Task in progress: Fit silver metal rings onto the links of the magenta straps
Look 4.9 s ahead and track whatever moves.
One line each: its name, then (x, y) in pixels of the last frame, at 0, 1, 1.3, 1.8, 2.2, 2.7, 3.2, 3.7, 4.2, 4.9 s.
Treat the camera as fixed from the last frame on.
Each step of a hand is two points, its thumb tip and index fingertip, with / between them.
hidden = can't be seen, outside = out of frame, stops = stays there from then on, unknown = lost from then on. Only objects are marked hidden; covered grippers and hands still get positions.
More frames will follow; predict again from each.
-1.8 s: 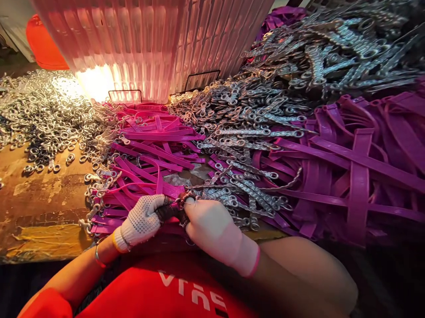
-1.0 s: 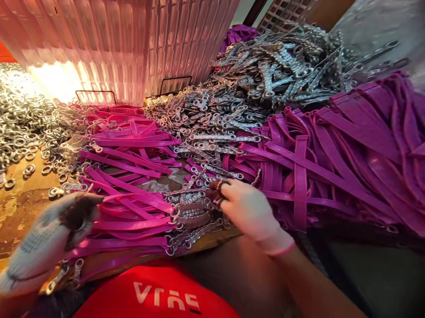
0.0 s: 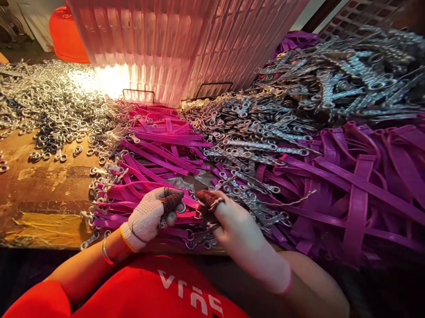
magenta strap: hidden hidden hidden hidden (156, 153) (156, 163) (151, 181) (154, 181) (161, 185) (182, 194)
textured silver metal link: (210, 204) (189, 209) (194, 206) (190, 212) (229, 185) (202, 189) (191, 201) (189, 203) (201, 200) (218, 196)
left hand: (181, 194)/(181, 205) (183, 213)/(184, 204) (182, 201)/(178, 205) (186, 208)/(177, 215) (185, 176)/(183, 175) (177, 173)/(176, 186) (170, 202)/(177, 205) (172, 203)/(173, 210) (131, 180)/(136, 178) (168, 181)/(177, 185)
right hand: (216, 216)/(196, 198) (200, 216)/(191, 214) (197, 215)/(184, 210) (195, 222)/(193, 223) (218, 182)/(210, 185) (201, 198)/(188, 186) (195, 207)/(191, 206) (195, 211)/(189, 208) (200, 210)/(196, 206) (236, 142)/(233, 148)

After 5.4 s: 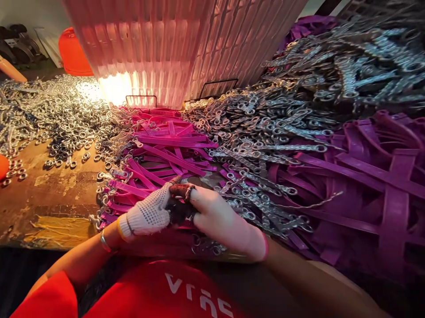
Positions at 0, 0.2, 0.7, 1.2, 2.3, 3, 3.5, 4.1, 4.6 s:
magenta strap: hidden hidden hidden hidden (162, 157) (157, 178) (155, 177) (154, 188) (160, 192)
textured silver metal link: (186, 198) (187, 203) (203, 202) (208, 202) (230, 187) (197, 205) (194, 205) (207, 203) (218, 202)
right hand: (187, 206)/(167, 194) (191, 216)/(171, 201) (193, 208)/(184, 200) (195, 206)/(188, 194) (235, 197)/(216, 186) (206, 209)/(201, 212) (205, 216)/(193, 209) (193, 224)/(193, 222) (257, 198)/(250, 197)

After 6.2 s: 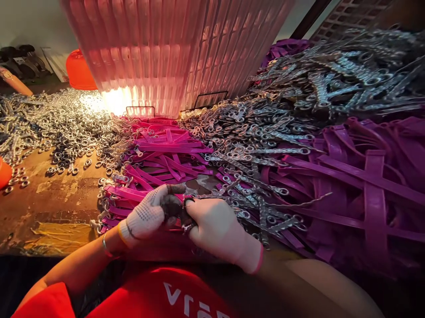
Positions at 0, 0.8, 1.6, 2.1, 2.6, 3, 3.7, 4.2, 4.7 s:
magenta strap: hidden (171, 145) (162, 185) (163, 190) (167, 199) (158, 194) (139, 188) hidden hidden
textured silver metal link: (186, 209) (226, 179) (196, 208) (195, 219) (203, 209) (205, 205) hidden hidden hidden
textured silver metal link: hidden hidden hidden hidden hidden hidden (217, 165) (192, 201) (189, 212)
left hand: (184, 207)/(188, 191) (207, 154)/(205, 156) (184, 215)/(185, 220) (185, 217)/(182, 225) unknown
right hand: (188, 219)/(188, 219) (227, 191)/(215, 186) (206, 220)/(196, 215) (202, 225)/(197, 228) (211, 218)/(205, 220) (211, 215)/(207, 214) (218, 169)/(206, 162) (184, 211)/(168, 199) unknown

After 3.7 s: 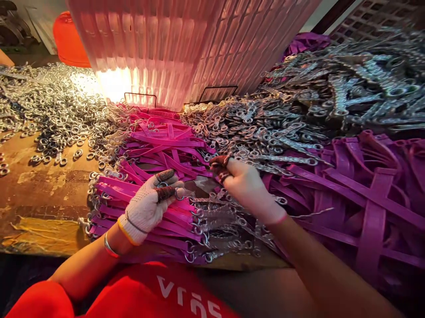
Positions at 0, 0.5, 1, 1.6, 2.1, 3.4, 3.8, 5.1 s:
magenta strap: hidden hidden hidden hidden (165, 156) (162, 184) (162, 186) (167, 195)
textured silver metal link: (218, 168) (191, 205) (186, 216) (194, 204) (206, 192) (195, 206) (191, 209) (211, 205)
left hand: (176, 188)/(171, 174) (190, 218)/(194, 204) (186, 228)/(192, 220) (187, 210)/(187, 215) (199, 180)/(203, 181) (193, 219)/(189, 225) (178, 220)/(179, 222) (166, 200)/(172, 195)
right hand: (218, 173)/(207, 164) (182, 220)/(165, 206) unknown

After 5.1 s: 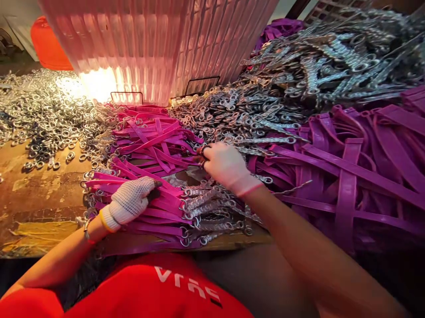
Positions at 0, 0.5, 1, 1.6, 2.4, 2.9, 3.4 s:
magenta strap: hidden hidden hidden hidden hidden (164, 140) (131, 172)
textured silver metal link: hidden (208, 149) (174, 193) (193, 198) (184, 193) (201, 184) (181, 186)
silver metal ring: hidden (150, 195) (158, 202) (174, 194) (178, 187) (188, 172) (176, 181)
left hand: (158, 191)/(164, 186) (145, 164)/(169, 176) (171, 209)/(167, 169) (172, 211)/(174, 193) (176, 181)/(176, 173) (172, 133)/(171, 130) (176, 182)/(163, 196)
right hand: (203, 159)/(202, 158) (213, 156)/(203, 153) (175, 206)/(156, 192) (193, 208)/(170, 188) (184, 201)/(180, 200) (201, 189)/(189, 185) (190, 198)/(181, 195)

